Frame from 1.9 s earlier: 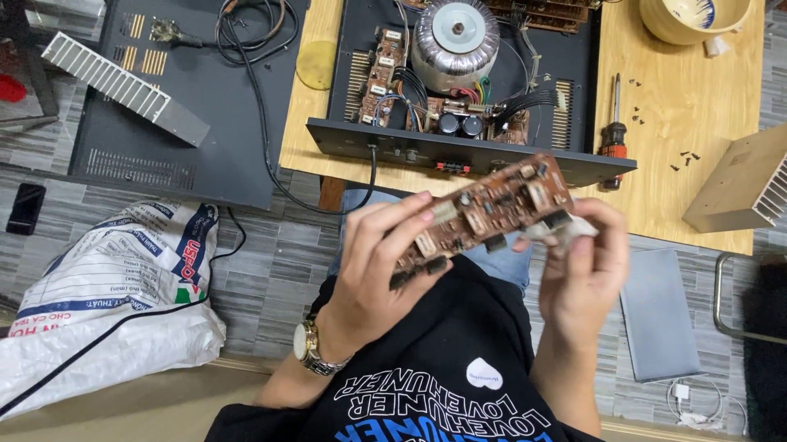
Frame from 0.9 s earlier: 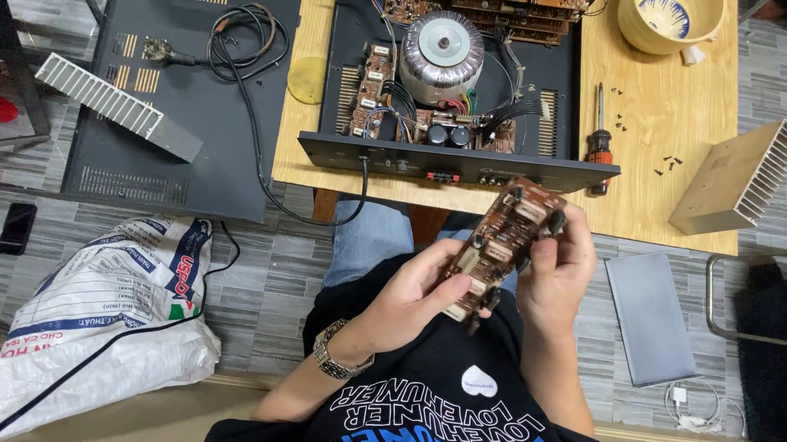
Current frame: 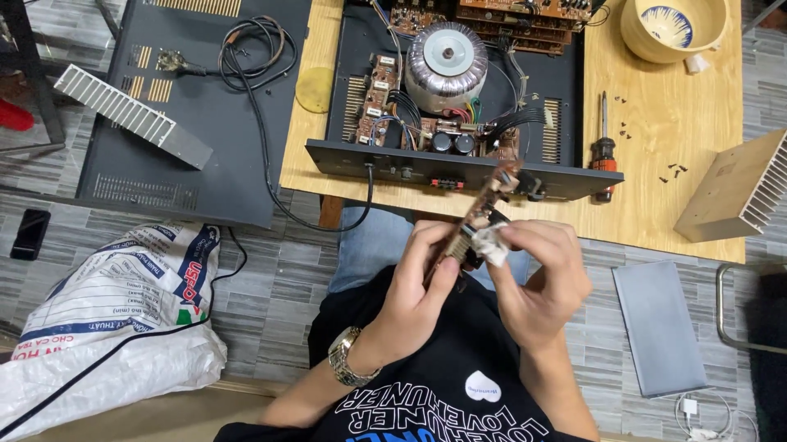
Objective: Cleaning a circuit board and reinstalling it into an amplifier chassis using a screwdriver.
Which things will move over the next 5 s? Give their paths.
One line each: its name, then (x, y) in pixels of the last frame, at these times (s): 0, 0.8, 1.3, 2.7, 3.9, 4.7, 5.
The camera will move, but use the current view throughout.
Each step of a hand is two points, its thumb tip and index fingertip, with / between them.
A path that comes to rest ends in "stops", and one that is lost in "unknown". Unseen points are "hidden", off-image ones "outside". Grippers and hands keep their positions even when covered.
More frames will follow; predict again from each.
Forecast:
long brown circuit board: (477, 223) (471, 232) (493, 242) (500, 258) (467, 235) (460, 226) (451, 215)
crumpled white tissue: (491, 244) (528, 243) (557, 227) (591, 239) (484, 242) (461, 260) (442, 237)
left hand: (451, 256)/(461, 233) (458, 269)/(458, 234) (469, 280)/(471, 245) (472, 292)/(479, 260) (447, 264)/(457, 243) (428, 259)/(446, 235) (418, 257)/(440, 231)
right hand: (482, 237)/(503, 228) (522, 241)/(551, 234) (546, 229)/(564, 214) (591, 230)/(593, 220) (493, 240)/(502, 242) (476, 255)/(456, 257) (436, 252)/(432, 238)

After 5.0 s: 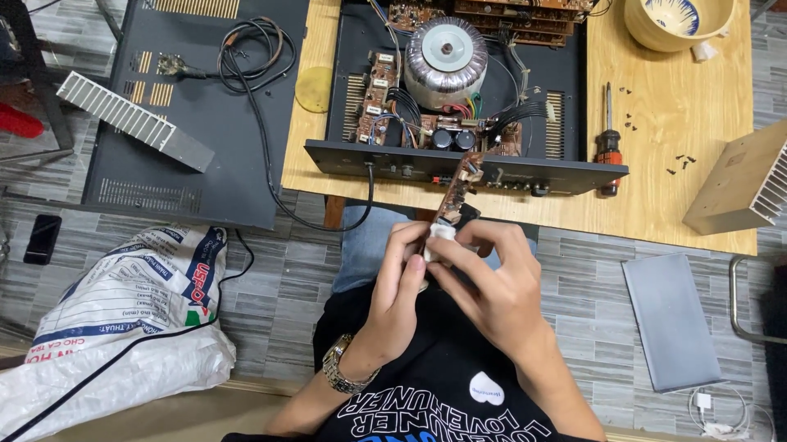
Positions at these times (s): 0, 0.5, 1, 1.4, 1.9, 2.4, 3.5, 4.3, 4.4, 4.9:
long brown circuit board: (449, 214) (458, 224) (449, 222) (452, 226) (454, 227) (453, 225) (456, 233) (458, 227) (459, 226) (424, 211)
crumpled white tissue: (440, 236) (466, 249) (455, 261) (455, 270) (455, 263) (448, 281) (464, 274) (455, 271) (453, 271) (459, 268)
left hand: (417, 256)/(439, 230) (425, 257)/(446, 236) (430, 267)/(433, 228) (439, 275)/(435, 232) (433, 270)/(436, 231) (434, 268)/(436, 232) (440, 271)/(444, 236) (434, 271)/(440, 234) (433, 268)/(439, 235) (394, 237)/(417, 217)
right hand: (435, 251)/(430, 237) (456, 257)/(461, 259) (452, 266)/(463, 244) (458, 263)/(466, 251) (455, 261)/(462, 237) (448, 271)/(454, 264) (465, 265)/(473, 257) (456, 264)/(465, 254) (451, 266)/(461, 258) (457, 259)/(458, 255)

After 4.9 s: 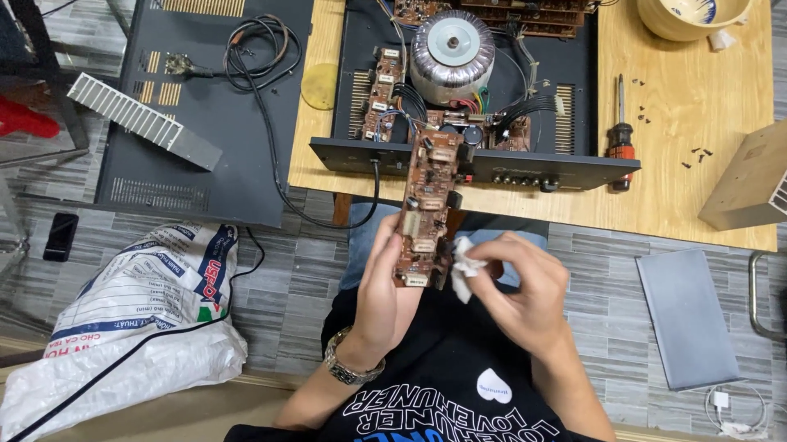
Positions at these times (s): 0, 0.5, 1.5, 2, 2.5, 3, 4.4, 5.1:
long brown circuit board: (429, 209) (432, 210) (460, 223) (453, 217) (364, 195) (398, 197) (415, 219) (417, 218)
crumpled white tissue: (465, 266) (455, 267) (463, 255) (440, 257) (426, 270) (432, 268) (443, 277) (447, 280)
left hand: (398, 235)/(423, 215) (397, 236)/(422, 215) (429, 256)/(449, 229) (420, 256)/(449, 226) (364, 236)/(361, 202) (378, 228)/(395, 196) (438, 280)/(421, 211) (436, 272)/(424, 210)
right hand: (462, 257)/(464, 253) (459, 257)/(456, 251) (464, 254)/(463, 257) (439, 264)/(430, 262) (428, 285)/(431, 278) (445, 271)/(430, 265) (440, 287)/(446, 268) (442, 290)/(448, 282)

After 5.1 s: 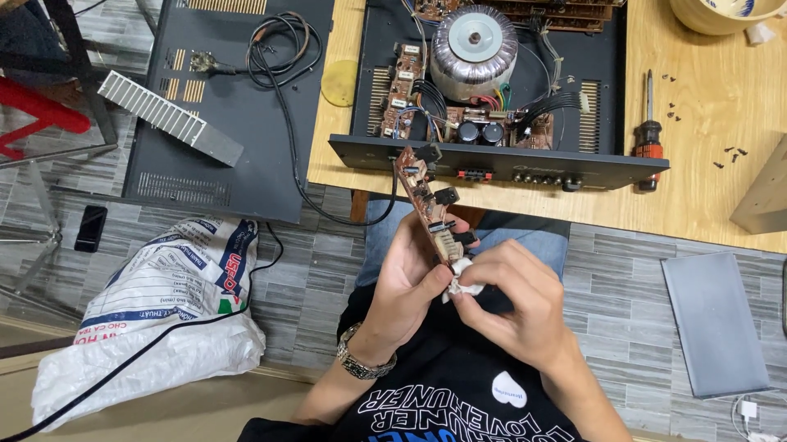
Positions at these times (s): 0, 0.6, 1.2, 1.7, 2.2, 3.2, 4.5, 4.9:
long brown circuit board: (432, 217) (425, 213) (432, 217) (431, 215) (413, 215) (401, 217) stops
crumpled white tissue: (461, 280) (457, 276) (465, 276) (461, 276) (473, 273) (464, 281) (466, 284) (474, 292)
left hand: (450, 272)/(439, 209) (447, 270)/(430, 204) (451, 270)/(438, 205) (451, 270)/(440, 208) (435, 254)/(417, 198) (423, 249)/(404, 195) (423, 251)/(410, 201) (425, 252)/(413, 202)
right hand: (456, 290)/(462, 282) (452, 292)/(459, 273) (456, 291)/(465, 279) (453, 291)/(461, 278) (465, 273)/(474, 273) (449, 281)/(457, 282) stops

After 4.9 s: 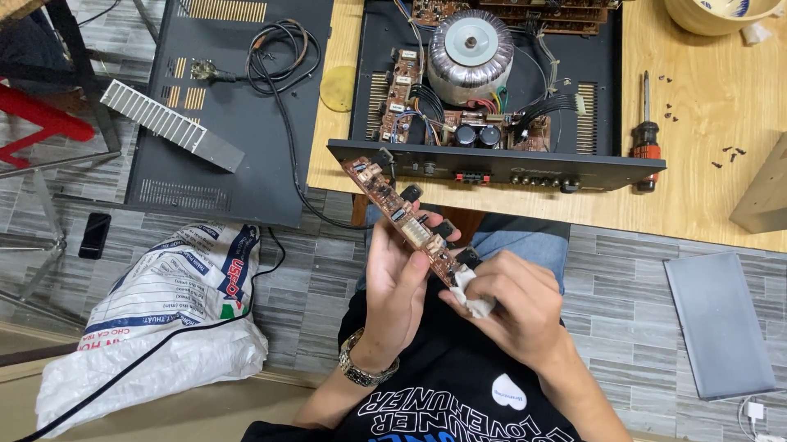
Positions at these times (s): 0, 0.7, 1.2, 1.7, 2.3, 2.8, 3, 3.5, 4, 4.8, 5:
long brown circuit board: (405, 221) (412, 221) (415, 220) (406, 221) (408, 222) (421, 225) (455, 234) (460, 242) (453, 239) stops
crumpled white tissue: (472, 293) (472, 291) (469, 296) (461, 297) (480, 303) (518, 252) (514, 244) (505, 260) (504, 255) (504, 265) (490, 263)
left hand: (423, 254)/(411, 205) (420, 249)/(416, 203) (418, 254)/(417, 204) (424, 255)/(413, 207) (421, 251)/(416, 199) (404, 249)/(444, 219) (431, 254)/(468, 229) (435, 261)/(466, 234) (426, 260)/(463, 240) (420, 258)/(444, 224) (425, 257)/(448, 222)
right hand: (448, 284)/(468, 294) (446, 281)/(467, 291) (446, 283)/(462, 296) (444, 292)/(451, 296) (451, 311)/(472, 304) (509, 247)/(511, 244) (503, 239)/(507, 234) (486, 251)/(488, 252) (489, 254)/(486, 248) (492, 269)/(480, 267) (478, 270)/(466, 264)

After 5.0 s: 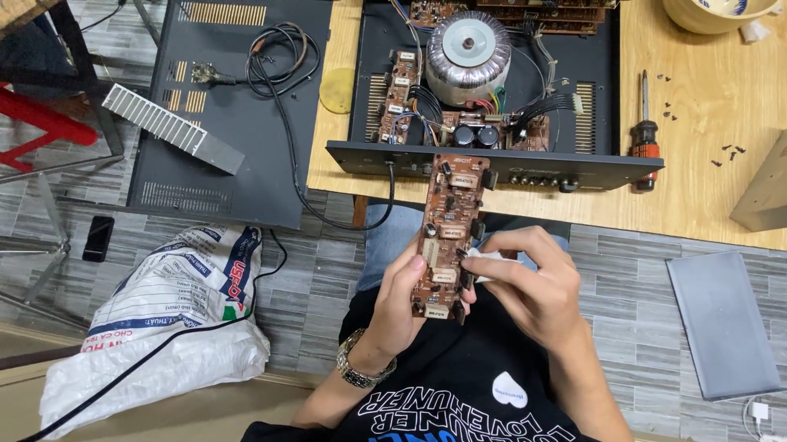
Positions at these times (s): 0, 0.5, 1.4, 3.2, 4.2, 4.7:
long brown circuit board: (450, 236) (488, 260) (609, 266) hidden hidden hidden
crumpled white tissue: (488, 262) (533, 254) hidden hidden (503, 263) (506, 261)
left hand: (423, 256)/(446, 221) (457, 282)/(481, 243) (482, 299)/(497, 276) (408, 282)/(405, 262) (393, 284)/(393, 281) (394, 282)/(395, 282)
right hand: (476, 269)/(464, 263) (524, 259)/(515, 252) (645, 257)/(622, 262) (669, 275)/(673, 260) (490, 257)/(490, 248) (491, 258)/(494, 249)

